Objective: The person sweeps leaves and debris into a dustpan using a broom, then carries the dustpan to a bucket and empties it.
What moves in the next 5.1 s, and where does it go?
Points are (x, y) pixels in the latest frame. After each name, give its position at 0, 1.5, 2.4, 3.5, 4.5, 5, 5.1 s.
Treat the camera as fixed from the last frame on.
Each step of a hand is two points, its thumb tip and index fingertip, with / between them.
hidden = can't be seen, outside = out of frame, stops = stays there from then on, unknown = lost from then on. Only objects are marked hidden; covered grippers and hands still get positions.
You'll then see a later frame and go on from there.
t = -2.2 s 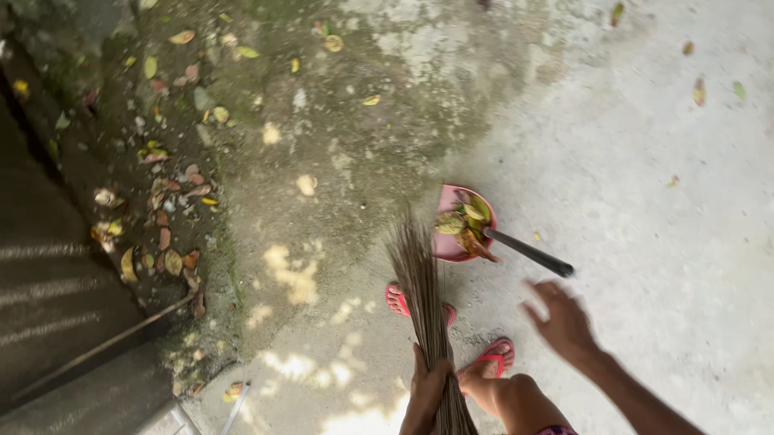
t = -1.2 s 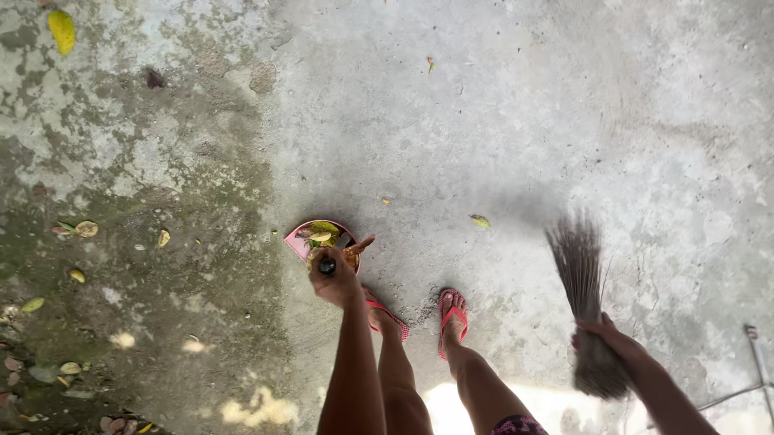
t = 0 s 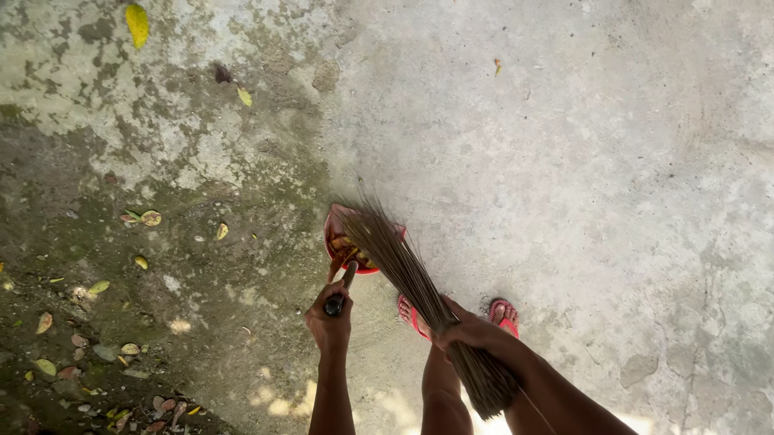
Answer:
stick broom: (426, 302) (488, 101) outside outside outside outside outside
pink dustpan with black handle: (358, 244) (389, 89) (369, 44) outside (330, 22) (321, 33) (315, 38)
pile of green and brown leaves: (351, 250) (388, 98) (368, 55) outside (335, 36) (327, 47) (321, 52)
left hand: (347, 298)/(344, 291) (370, 70)/(368, 65) outside outside outside outside (279, 2)/outside
right hand: (446, 341)/(451, 294) (489, 126)/(494, 106) (519, 21)/outside outside outside outside outside

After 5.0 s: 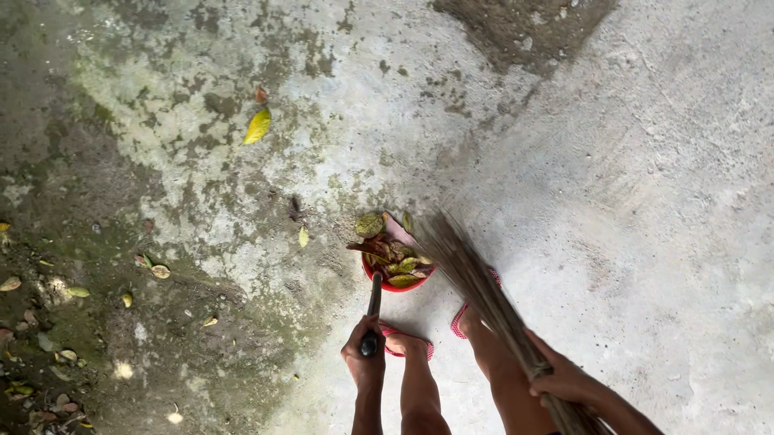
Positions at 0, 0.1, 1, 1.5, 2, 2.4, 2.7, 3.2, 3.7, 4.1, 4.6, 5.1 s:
stick broom: (502, 320) (511, 313) (422, 277) (401, 333) (352, 312) (386, 325) (345, 365) (260, 234) outside outside outside outside
pink dustpan with black handle: (395, 256) (383, 263) (309, 308) (281, 323) (257, 332) (272, 322) (272, 324) (172, 250) outside outside outside outside
pile of green and brown leaves: (394, 260) (385, 265) (331, 297) (311, 305) (295, 311) (302, 307) (300, 310) (229, 233) (4, 18) outside outside outside
left hand: (379, 333)/(375, 324) (362, 347)/(358, 339) (299, 381)/(293, 377) (284, 397)/(278, 394) (274, 391)/(263, 387) (275, 401)/(276, 385) (303, 387)/(308, 390) (230, 347)/(236, 350) outside outside outside outside
right hand: (532, 390)/(528, 329) (528, 369)/(532, 313) (437, 336)/(438, 276) (428, 378)/(411, 315) (382, 345)/(360, 296) (423, 380)/(406, 322) (355, 408)/(364, 348) (299, 309)/(316, 249) (95, 7)/outside outside outside outside

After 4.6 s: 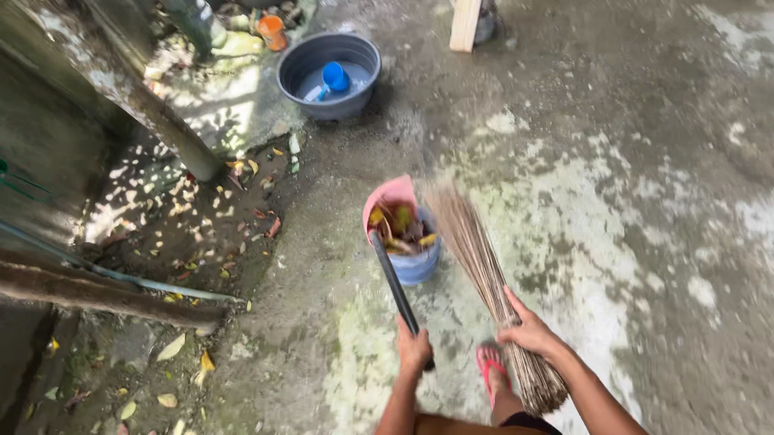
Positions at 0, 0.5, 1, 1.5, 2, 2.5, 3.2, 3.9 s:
stick broom: (493, 296) (521, 267) (540, 273) (541, 245) (497, 356) (502, 432) outside outside
pink dustpan with black handle: (389, 215) (399, 194) (421, 194) (384, 221) outside outside outside outside
pile of green and brown leaves: (399, 227) (412, 237) (412, 237) (412, 237) (412, 237) (412, 237) (412, 237) hidden
left hand: (424, 331)/(400, 313) (450, 334)/(417, 312) (465, 346)/(436, 313) (468, 359)/(427, 345) outside outside outside outside
right hand: (501, 340)/(509, 287) (545, 310)/(530, 261) (572, 315)/(550, 266) (579, 306)/(572, 251) (561, 407)/(535, 349) outside/(500, 405) outside/(500, 421) outside

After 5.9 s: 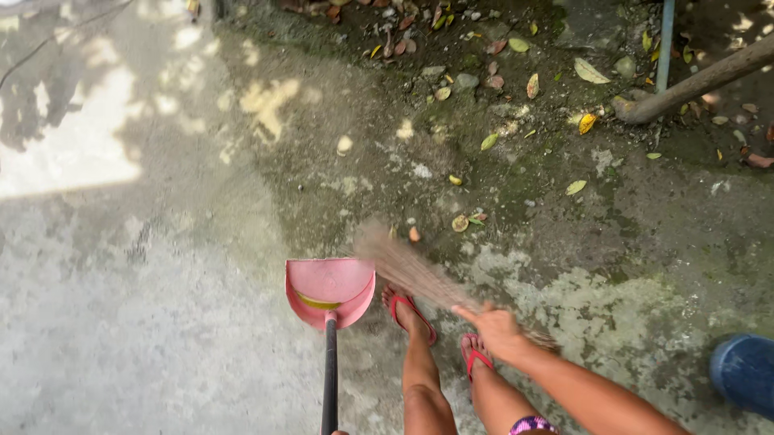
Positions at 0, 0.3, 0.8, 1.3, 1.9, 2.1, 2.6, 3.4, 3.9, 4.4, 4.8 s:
stick broom: (450, 292) (529, 260) (541, 246) (482, 293) (479, 275) (517, 266) (467, 271) (475, 253) (537, 253) (527, 244) (576, 229)
pink dustpan with black handle: (330, 292) (321, 253) (383, 214) (391, 194) (394, 201) (395, 202) (382, 206) (383, 212) (397, 194) (447, 175) (452, 162)
large yellow leaf: (317, 302) (304, 261) (364, 223) (377, 201) (375, 209) (375, 210) (367, 217) (365, 226) (376, 204) (422, 184) (425, 173)
left hand: (329, 416)/(338, 415) (299, 352)/(308, 354) (351, 268)/(359, 271) (370, 235)/(373, 240) (363, 237)/(368, 241) (358, 246)/(365, 249) (356, 246)/(361, 247) (351, 265)/(361, 266) (364, 254)/(369, 258) (430, 219)/(434, 224) (423, 211)/(427, 216)
right hand: (490, 320)/(454, 303) (565, 298)/(537, 269) (549, 293)/(555, 249) (497, 342)/(499, 299) (486, 310)/(498, 281) (519, 301)/(525, 261) (488, 315)/(484, 272) (492, 300)/(493, 256) (542, 298)/(557, 262) (524, 273)/(541, 246) (599, 270)/(586, 224)

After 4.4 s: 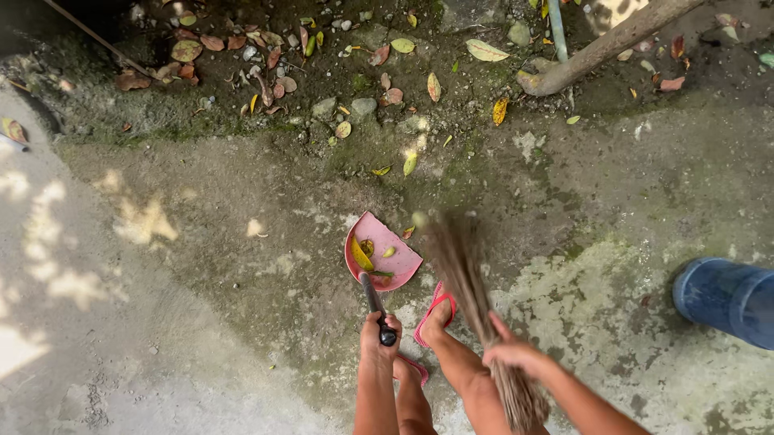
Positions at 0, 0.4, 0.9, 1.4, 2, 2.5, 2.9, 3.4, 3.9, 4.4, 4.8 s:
stick broom: (481, 320) (523, 306) (432, 268) (412, 279) (425, 245) (437, 239) (358, 293) (359, 265) (369, 169) (382, 183) (395, 221)
pink dustpan with black handle: (380, 254) (378, 247) (346, 217) (330, 212) (326, 214) (315, 210) (293, 214) (281, 222) (260, 216) (256, 216) (250, 213)
large yellow leaf: (360, 255) (358, 249) (326, 220) (312, 210) (305, 213) (292, 208) (274, 214) (255, 222) (231, 219) (227, 218) (222, 216)
left hand: (379, 311)/(386, 314) (368, 316)/(374, 319) (335, 260)/(334, 248) (323, 250)/(325, 252) (304, 259)/(310, 262) (291, 265)/(297, 268) (276, 267)/(284, 269) (255, 280)/(263, 279) (238, 286)/(246, 284) (236, 279)/(244, 277) (232, 279)/(241, 279)
right hand: (488, 364)/(496, 312) (557, 355)/(531, 293) (443, 308)/(442, 259) (408, 317)/(430, 273) (414, 283)/(433, 242) (434, 285)/(454, 240) (380, 361)/(385, 305) (366, 317)/(367, 263) (379, 212)/(384, 167) (404, 222)/(392, 171) (435, 249)/(398, 208)

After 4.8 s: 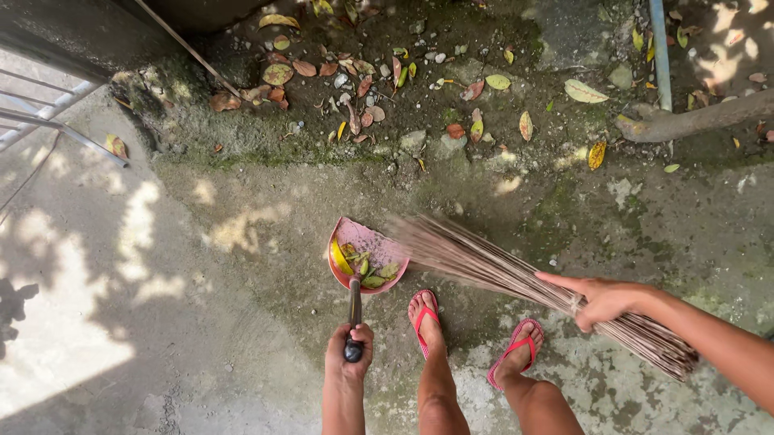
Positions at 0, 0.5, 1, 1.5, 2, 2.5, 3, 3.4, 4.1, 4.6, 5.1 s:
stick broom: (538, 288) (549, 249) (504, 286) (505, 266) (537, 350) outside outside outside outside outside outside
pink dustpan with black handle: (366, 256) (372, 254) (382, 251) (376, 268) (397, 261) (731, 274) outside outside outside outside (736, 302)
large yellow leaf: (340, 257) (345, 254) (354, 249) (348, 265) (362, 243) (604, 198) outside outside outside stops
left hand: (350, 324)/(358, 324) (353, 323)/(360, 324) (367, 316)/(375, 319) (359, 325)/(368, 327) (379, 346)/(376, 350) (594, 338)/(584, 314) outside outside outside outside (699, 380)/(688, 388)
right hand: (591, 328)/(538, 273) (600, 284)/(546, 239) (533, 341)/(504, 282) (519, 323)/(516, 266) outside/(565, 360) outside outside outside outside outside outside

